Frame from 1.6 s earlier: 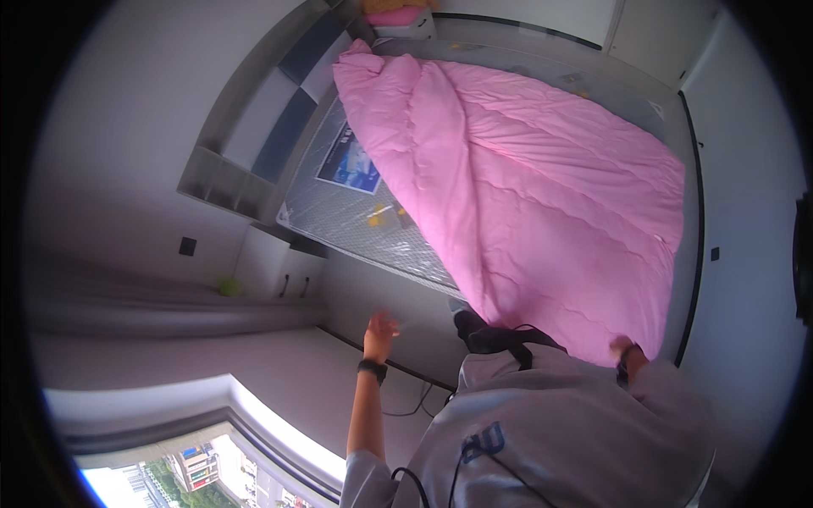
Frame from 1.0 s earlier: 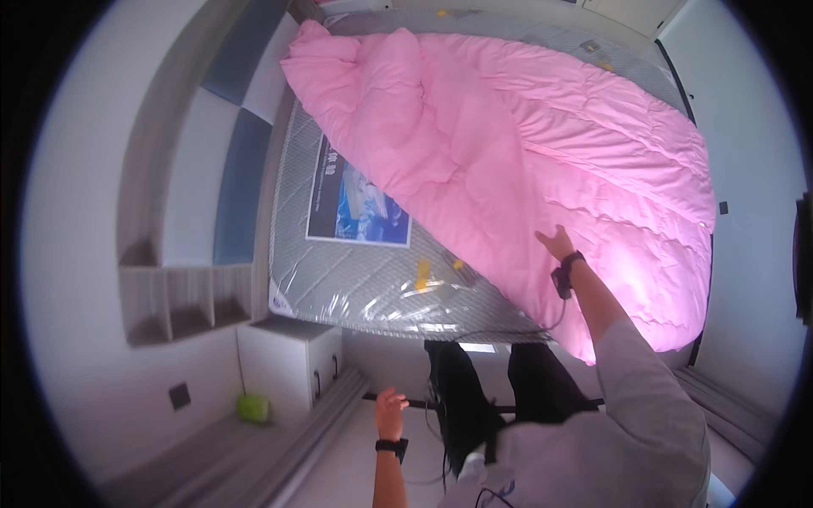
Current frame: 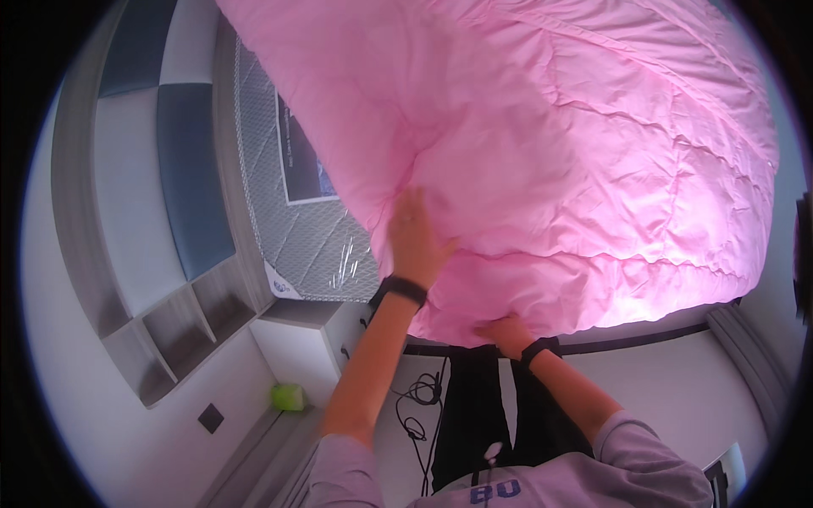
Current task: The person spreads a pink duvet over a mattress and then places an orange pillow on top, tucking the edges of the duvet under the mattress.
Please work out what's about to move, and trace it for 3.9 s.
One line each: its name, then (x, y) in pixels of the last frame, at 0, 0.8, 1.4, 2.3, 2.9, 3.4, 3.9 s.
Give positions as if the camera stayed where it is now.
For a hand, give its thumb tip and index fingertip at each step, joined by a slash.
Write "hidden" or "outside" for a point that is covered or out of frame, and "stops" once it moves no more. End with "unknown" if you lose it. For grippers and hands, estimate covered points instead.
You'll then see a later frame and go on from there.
pink quilted duvet: (521, 165) (426, 197) (780, 185) stops
left hand: (471, 228)/(439, 178) (274, 324)/(276, 321) (365, 300)/(368, 302) unknown
right hand: (492, 335)/(482, 328) (497, 343)/(479, 325) (608, 357)/(611, 342) (775, 387)/(776, 379) unknown

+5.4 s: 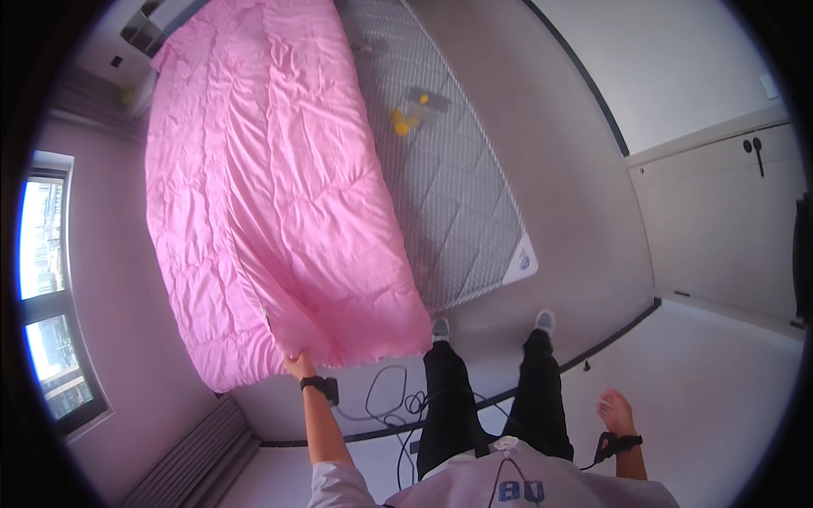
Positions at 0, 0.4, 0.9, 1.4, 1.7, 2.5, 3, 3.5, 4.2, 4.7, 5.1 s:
pink quilted duvet: (280, 197) (298, 128) (315, 60) (300, 22) outside (287, 1) (304, 38) outside (337, 22) (387, 81) (433, 133)
left hand: (299, 351)/(288, 345) (335, 320)/(299, 326) (432, 249)/(401, 242) (461, 121)/(433, 143) (504, 129)/(482, 139) (496, 57)/(488, 56) (465, 42)/(467, 43) (544, 58)/(569, 81) (692, 205)/(690, 212) (674, 256)/(668, 268) (666, 267)/(663, 285)
right hand: (614, 396)/(608, 395) (692, 314)/(685, 313) (716, 153)/(708, 153) (690, 59)/(687, 63) outside outside outside outside outside (476, 39)/(473, 41) (463, 110)/(473, 117)

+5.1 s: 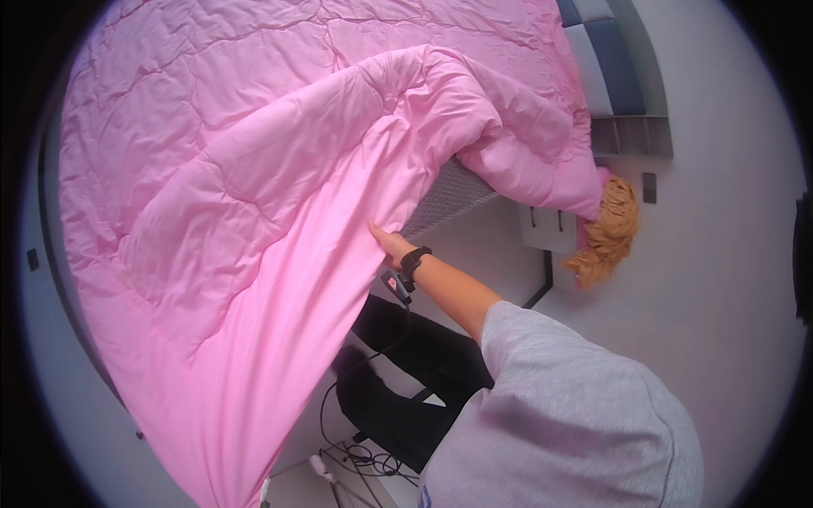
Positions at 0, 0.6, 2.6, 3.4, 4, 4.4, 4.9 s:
pink quilted duvet: (292, 178) (294, 214) (626, 113) (626, 113) (581, 118) (584, 122) (597, 125)
pink pillow: (616, 170) (616, 170) (616, 170) (616, 170) (596, 173) (595, 178) (605, 187)
left hand: outside (213, 500)/(203, 495) (615, 205)/(609, 202) (627, 202)/(622, 189) (599, 177)/(583, 160) (600, 181)/(583, 171) (607, 190)/(597, 175)
right hand: (369, 222)/(364, 237) (358, 393)/(361, 395) (611, 305)/(607, 304) (657, 205)/(652, 202) (606, 172)/(596, 156) (605, 176)/(595, 173) (613, 185)/(602, 180)

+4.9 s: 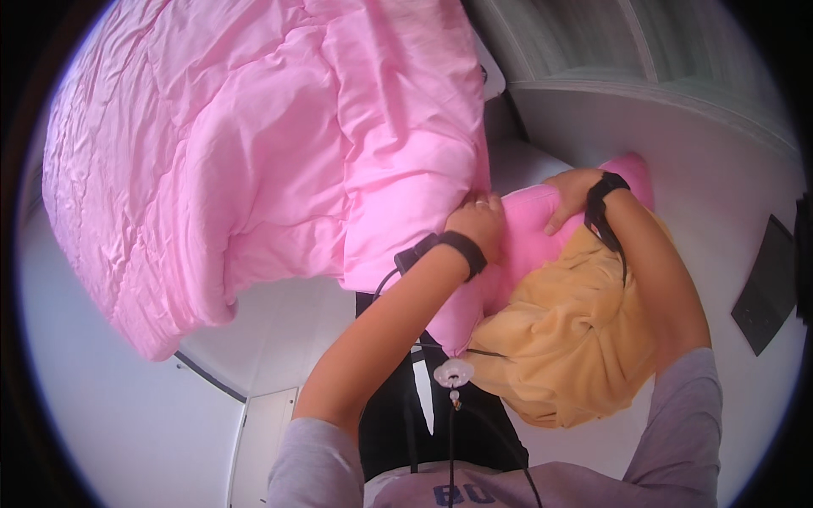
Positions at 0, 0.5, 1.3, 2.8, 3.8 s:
pink quilted duvet: (254, 152) (239, 176) (269, 174) (173, 120) (173, 120)
pink pillow: (533, 229) (508, 239) stops
left hand: (496, 257)/(487, 204) (396, 284)/(389, 238) (404, 213)/(400, 193) (230, 377)/(232, 375) (308, 415)/(304, 408)
right hand: (555, 232)/(547, 198) (465, 272)/(475, 186) (583, 167)/(581, 163) unknown

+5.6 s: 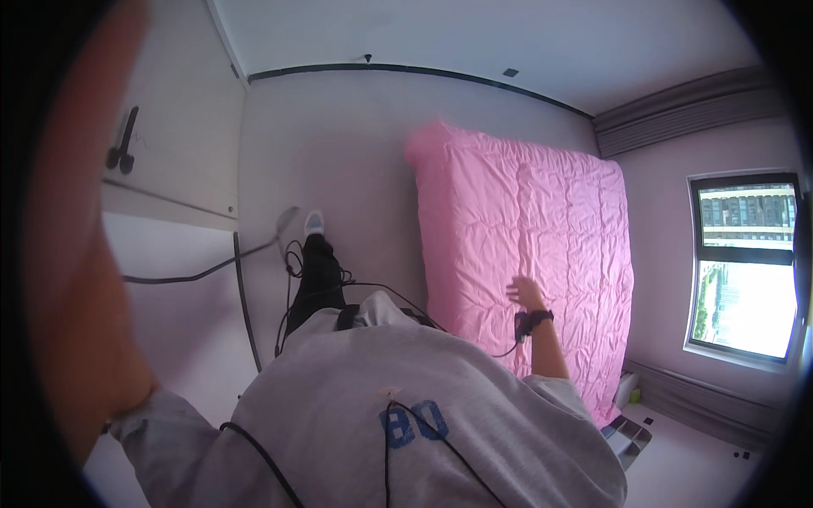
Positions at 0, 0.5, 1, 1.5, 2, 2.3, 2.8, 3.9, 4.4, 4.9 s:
pink quilted duvet: (527, 241) (527, 241) (527, 241) (527, 241) (527, 241) (527, 241) (527, 241) (608, 220) (553, 326) (553, 326)
right hand: (518, 272)/(516, 271) (497, 244)/(489, 248) (509, 175)/(504, 178) (557, 129)/(551, 131) (564, 123)/(559, 120) (573, 130)/(567, 128) (597, 132)/(592, 129) (610, 131)/(605, 130) (609, 129)/(604, 128) (603, 106)/(598, 106)

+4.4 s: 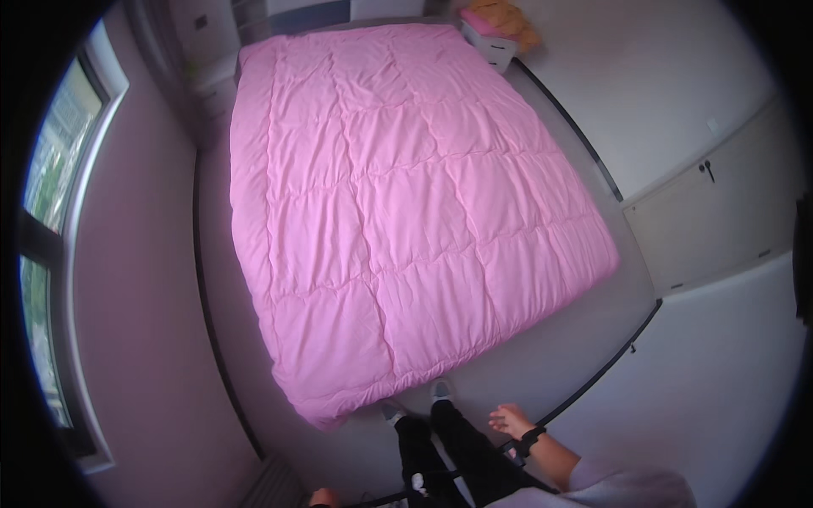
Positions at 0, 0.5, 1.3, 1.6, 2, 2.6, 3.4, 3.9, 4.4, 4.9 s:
left hand: (350, 490)/(347, 488) (372, 482)/(367, 483) (519, 315)/(515, 318) (617, 204)/(613, 207) (618, 197)/(612, 200) (638, 233)/(634, 238) (602, 105)/(601, 110) (613, 121)/(613, 125) (512, 9)/(509, 12) (492, 30)/(490, 33)
right hand: (507, 401)/(506, 400) (618, 358)/(614, 358) (701, 302)/(698, 302) (715, 300)/(711, 302) (716, 279)/(714, 282) (694, 161)/(693, 161) (637, 76)/(635, 75) (583, 26)/(579, 26) (540, 6)/(537, 6) (471, 4)/(469, 6)

